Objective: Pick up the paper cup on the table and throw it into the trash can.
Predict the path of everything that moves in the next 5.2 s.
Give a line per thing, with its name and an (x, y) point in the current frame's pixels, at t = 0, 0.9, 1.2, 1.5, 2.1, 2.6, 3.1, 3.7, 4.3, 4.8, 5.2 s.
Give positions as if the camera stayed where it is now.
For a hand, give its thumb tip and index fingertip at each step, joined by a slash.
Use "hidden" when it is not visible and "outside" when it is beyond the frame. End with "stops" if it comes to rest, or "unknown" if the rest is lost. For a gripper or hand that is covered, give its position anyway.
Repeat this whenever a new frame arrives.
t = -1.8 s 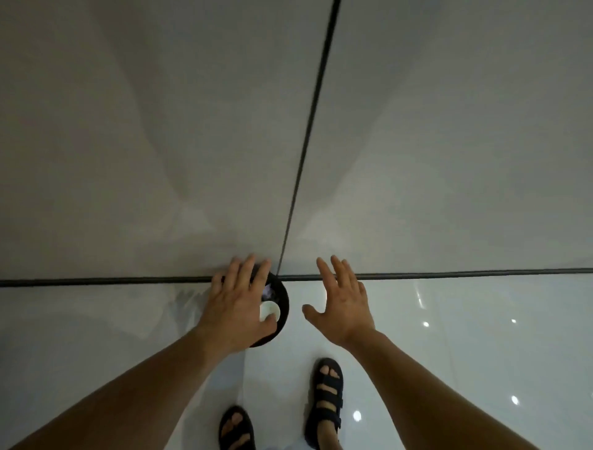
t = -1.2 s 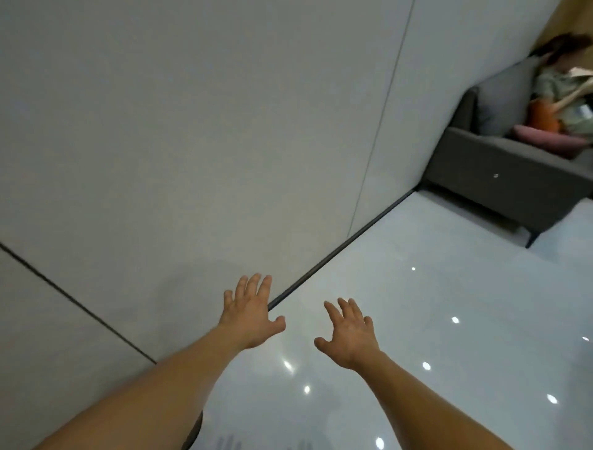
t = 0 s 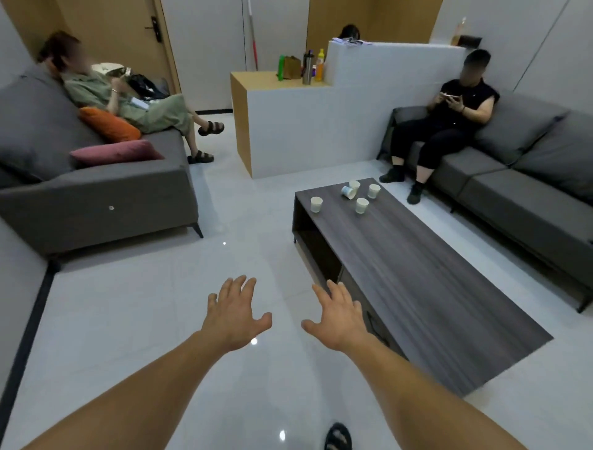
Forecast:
white and blue paper cup: (361, 206) (361, 206) (361, 206) (361, 206) (361, 205) (333, 175) (288, 182) (247, 161) (236, 220) (277, 389) outside
white and blue paper cup: (316, 204) (316, 204) (316, 204) (316, 204) (316, 204) (316, 204) (316, 206) (267, 171) (231, 211) (232, 340) outside
left hand: (269, 309)/(251, 274) (312, 178)/(300, 162) (315, 166)/(307, 152) (334, 162)/(329, 152) (346, 191)/(344, 183) (333, 181)/(333, 176) (292, 188)/(284, 180) (252, 169)/(234, 159) (240, 226)/(212, 233) (274, 381)/(252, 439) outside
right hand: (303, 318)/(317, 279) (334, 186)/(341, 170) (339, 180)/(348, 169) (351, 179)/(359, 173) (356, 206)/(363, 202) (332, 168)/(334, 175) (314, 208)/(312, 200) (269, 171)/(260, 164) (238, 210)/(216, 207) (247, 335)/(211, 352) outside

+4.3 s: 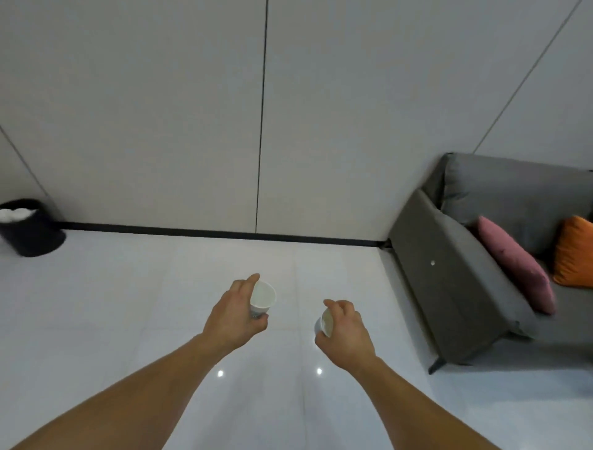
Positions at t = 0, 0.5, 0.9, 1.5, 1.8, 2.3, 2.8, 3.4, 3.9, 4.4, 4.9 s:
white and blue paper cup: (261, 298) (59, 284) outside outside outside outside outside (9, 218) (10, 225) stops
white and blue paper cup: (325, 323) (141, 283) (33, 240) outside outside outside outside (28, 222) (29, 228) stops
left hand: (269, 314)/(256, 272) (62, 296)/(39, 264) outside outside outside outside outside outside/(8, 204) (5, 226)/(10, 211) outside outside
right hand: (320, 330)/(327, 299) (127, 291)/(135, 260) (19, 242)/(21, 219) outside outside outside outside (10, 214)/(25, 205) (10, 221)/(24, 207) outside/(20, 181) outside

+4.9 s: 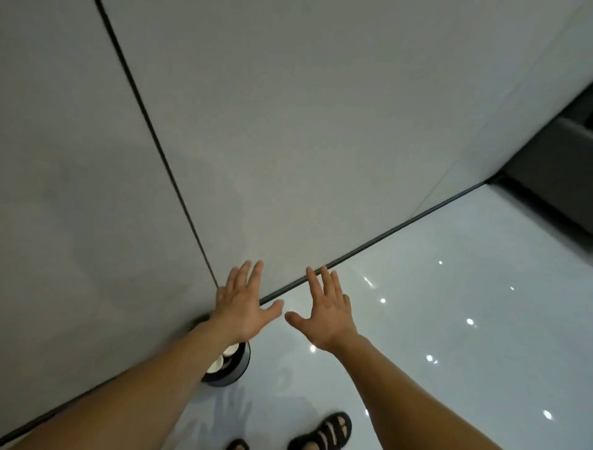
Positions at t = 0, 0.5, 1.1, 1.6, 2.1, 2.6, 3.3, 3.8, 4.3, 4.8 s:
left hand: (282, 298)/(258, 258) outside/(579, 267) outside outside outside outside outside outside outside outside
right hand: (287, 309)/(312, 265) (589, 366)/outside outside outside outside outside outside outside outside outside

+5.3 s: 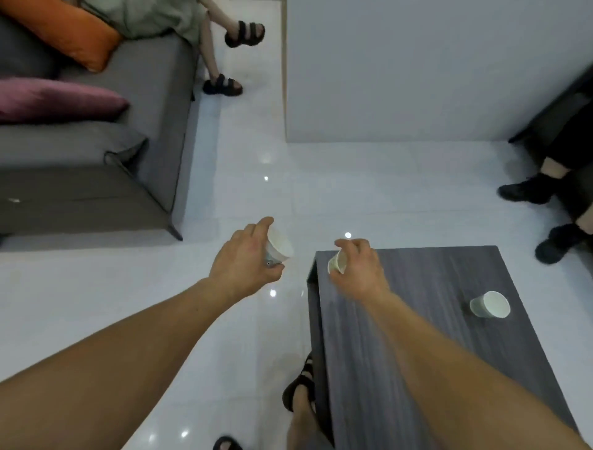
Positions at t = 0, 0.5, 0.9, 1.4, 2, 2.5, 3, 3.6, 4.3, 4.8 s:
white and blue paper cup: (276, 248) outside hidden hidden hidden hidden hidden hidden hidden hidden
white and blue paper cup: (337, 264) outside outside hidden hidden hidden hidden hidden hidden hidden
left hand: (283, 265)/(269, 216) outside unknown
right hand: (335, 269)/(338, 242) outside outside unknown

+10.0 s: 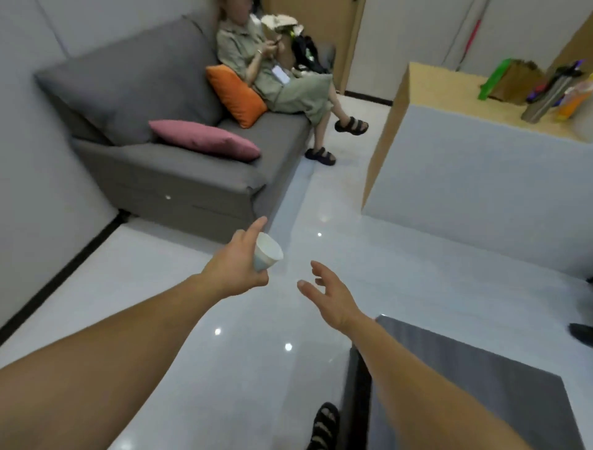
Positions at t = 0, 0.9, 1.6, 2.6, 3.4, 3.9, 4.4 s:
right hand: (298, 280)/(311, 261) outside unknown

